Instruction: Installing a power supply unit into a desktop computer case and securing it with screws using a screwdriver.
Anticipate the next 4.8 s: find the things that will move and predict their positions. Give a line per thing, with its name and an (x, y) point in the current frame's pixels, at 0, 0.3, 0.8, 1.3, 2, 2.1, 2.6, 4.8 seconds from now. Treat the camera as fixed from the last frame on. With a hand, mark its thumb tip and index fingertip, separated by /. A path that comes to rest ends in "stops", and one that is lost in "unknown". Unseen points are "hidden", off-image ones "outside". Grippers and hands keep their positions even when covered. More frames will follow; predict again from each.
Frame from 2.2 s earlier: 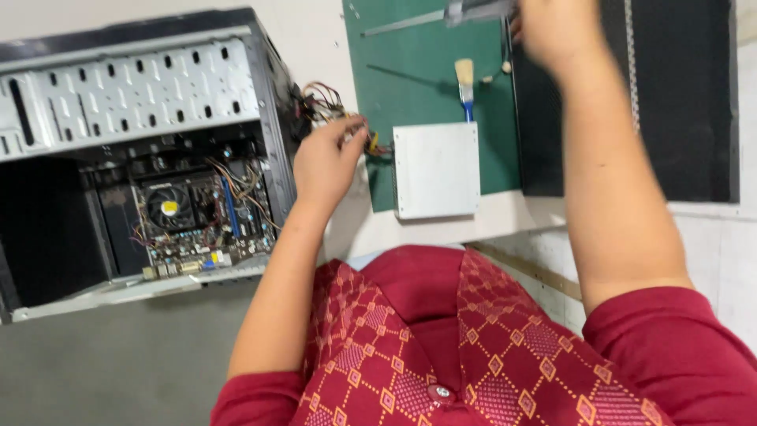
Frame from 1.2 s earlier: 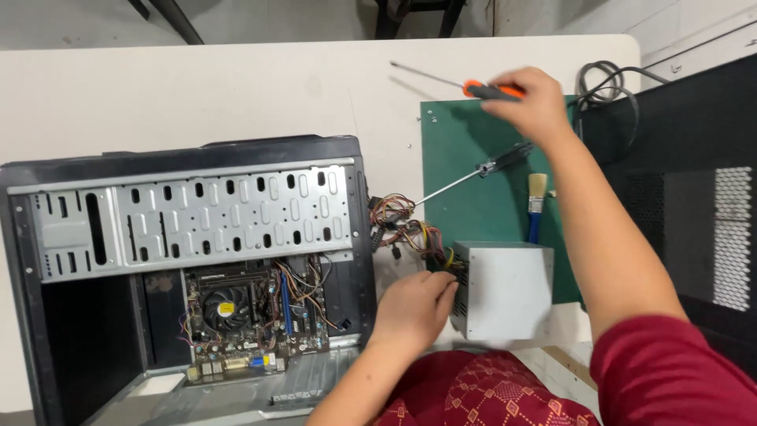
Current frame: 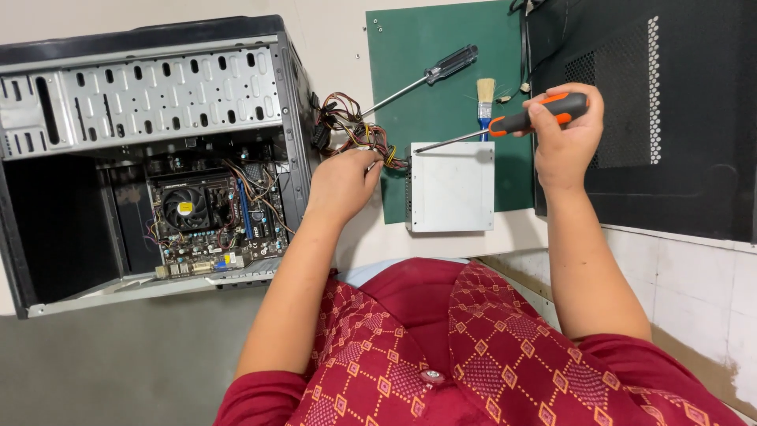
orange and black screwdriver: (497, 127) (493, 129) (452, 135) (433, 136) (434, 140) (450, 141) (447, 137) hidden
left hand: (381, 166)/(379, 161) (381, 166)/(380, 162) (378, 166)/(373, 172) (379, 155)/(383, 160) (379, 159)/(379, 163) (378, 159)/(378, 163) (376, 161)/(377, 165) (465, 146)/(439, 136)
right hand: (533, 100)/(554, 93) (530, 103)/(550, 96) (461, 135)/(492, 114) (477, 131)/(432, 112) (434, 124)/(474, 108) (460, 106)/(507, 121) (457, 104)/(511, 113) unknown

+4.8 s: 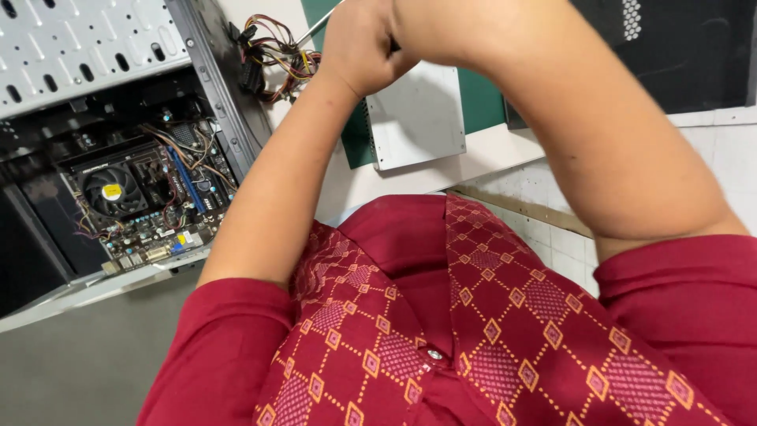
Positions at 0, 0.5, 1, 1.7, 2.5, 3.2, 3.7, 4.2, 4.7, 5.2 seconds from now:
orange and black screwdriver: hidden hidden hidden (433, 173) (391, 187) (345, 217) (409, 181) (487, 132) (501, 119) (540, 100)
left hand: (416, 43)/(383, 37) (376, 62)/(356, 77) (349, 197)/(364, 167) (386, 180)/(380, 150) (385, 193)/(386, 162) (350, 222)/(352, 191) (339, 137)/(330, 101) (372, 75)/(361, 36) (401, 67)/(386, 28) (365, 93)/(343, 64)

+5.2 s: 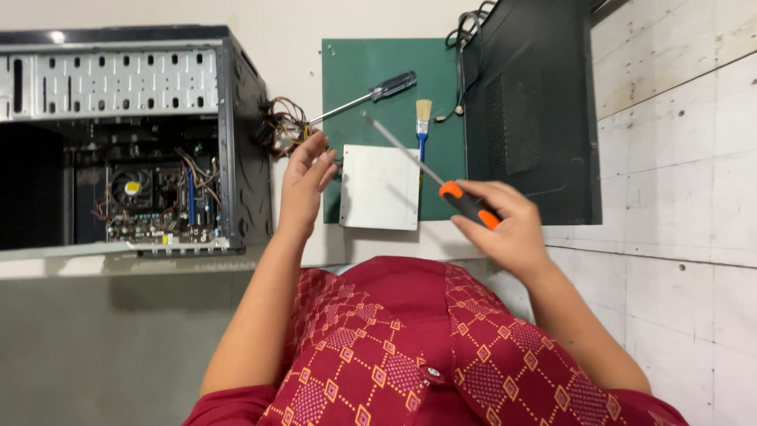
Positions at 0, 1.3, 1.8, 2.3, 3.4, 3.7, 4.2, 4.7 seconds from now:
orange and black screwdriver: (446, 187) (423, 197) (431, 201) (425, 199) (373, 197) (372, 198) (358, 202) hidden
left hand: (325, 155)/(319, 134) (321, 191)/(336, 190) (338, 192)/(347, 191) (333, 194)/(342, 183) (358, 216)/(372, 207) (357, 216)/(369, 210) (354, 210)/(361, 201) (347, 211)/(332, 225)
right hand: (455, 218)/(459, 184) (468, 185)/(505, 178) (476, 187)/(516, 186) (460, 182)/(499, 181) (360, 198)/(370, 189) (358, 199)/(368, 191) (352, 213)/(346, 187) (355, 206)/(346, 193)

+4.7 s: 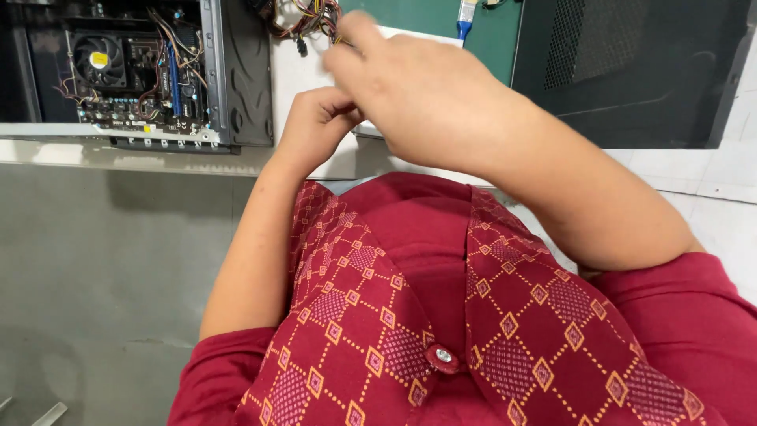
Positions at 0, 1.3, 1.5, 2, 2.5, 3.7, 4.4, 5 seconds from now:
left hand: (366, 109)/(347, 126) (371, 115)/(374, 123) (370, 116)/(375, 118) (369, 116)/(377, 116) (376, 116)/(383, 118) (372, 116)/(375, 122) stops
right hand: (380, 99)/(370, 78) (389, 111)/(367, 81) (361, 91)/(382, 69) (371, 82)/(393, 71) (382, 108)/(390, 91) (375, 80)/(396, 73) (365, 78)/(402, 69) (392, 118)/(379, 86)

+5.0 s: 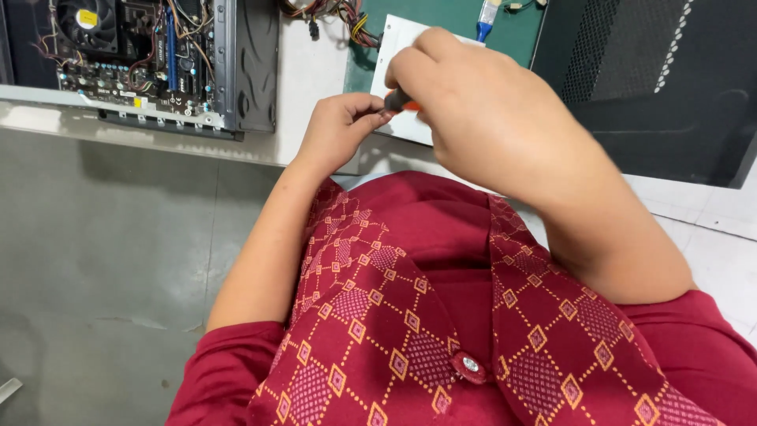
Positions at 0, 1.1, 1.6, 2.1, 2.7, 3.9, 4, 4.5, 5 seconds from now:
orange and black screwdriver: (396, 102) (389, 105) (404, 113) (402, 100) (403, 105) (397, 90) (393, 90) (384, 89) (370, 85)
left hand: (386, 114)/(387, 121) (383, 119)/(391, 118) (383, 122)/(391, 122) (387, 118)/(388, 121) (428, 121)/(426, 105) (414, 126)/(417, 123) (418, 131)/(409, 126) (404, 120)/(395, 116) (388, 116)/(387, 117)
right hand: (419, 122)/(411, 87) (387, 88)/(435, 79) (417, 138)/(426, 89) (417, 114)/(433, 91) (428, 112)/(432, 92) (409, 109)/(431, 84) (408, 107)/(429, 86) (385, 103)/(442, 113) (405, 110)/(421, 86)

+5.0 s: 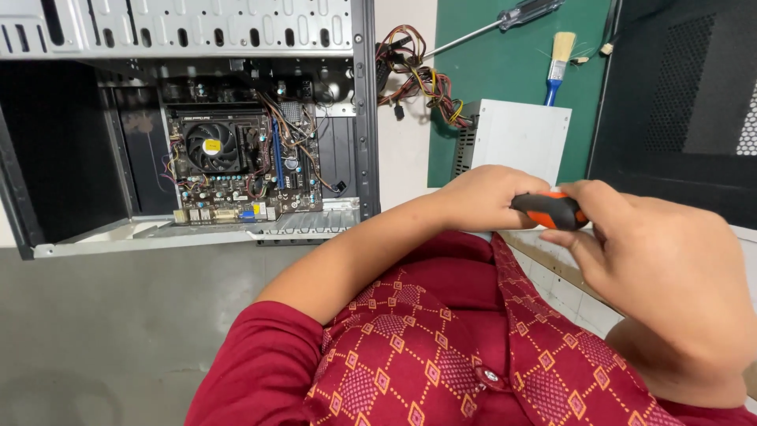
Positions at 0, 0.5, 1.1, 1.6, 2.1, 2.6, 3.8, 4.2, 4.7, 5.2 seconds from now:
orange and black screwdriver: (526, 204) (521, 208) (521, 202) (523, 200) (529, 209) (566, 216) (555, 158) (556, 156) (569, 103) hidden
grey power supply unit with cables: (516, 149) (516, 149) (516, 149) (516, 149) (516, 149) (516, 149) (516, 149) (526, 165) (560, 170) (705, 191)
left hand: (534, 220)/(529, 218) (521, 224)/(518, 219) (517, 214)/(510, 216) (511, 211)/(509, 217) (493, 202)/(495, 193) (506, 202)/(507, 199) (576, 191)/(536, 117) (563, 199)/(535, 109) (581, 216)/(574, 111) (511, 129)/(519, 113)
right hand: (571, 228)/(586, 208) (559, 233)/(591, 216) (541, 222)/(600, 222) (557, 240)/(559, 182) (528, 222)/(577, 211) (564, 221)/(588, 208) (546, 189)/(560, 176) (548, 176)/(564, 153) (560, 160)/(590, 126) (751, 183)/(725, 131)

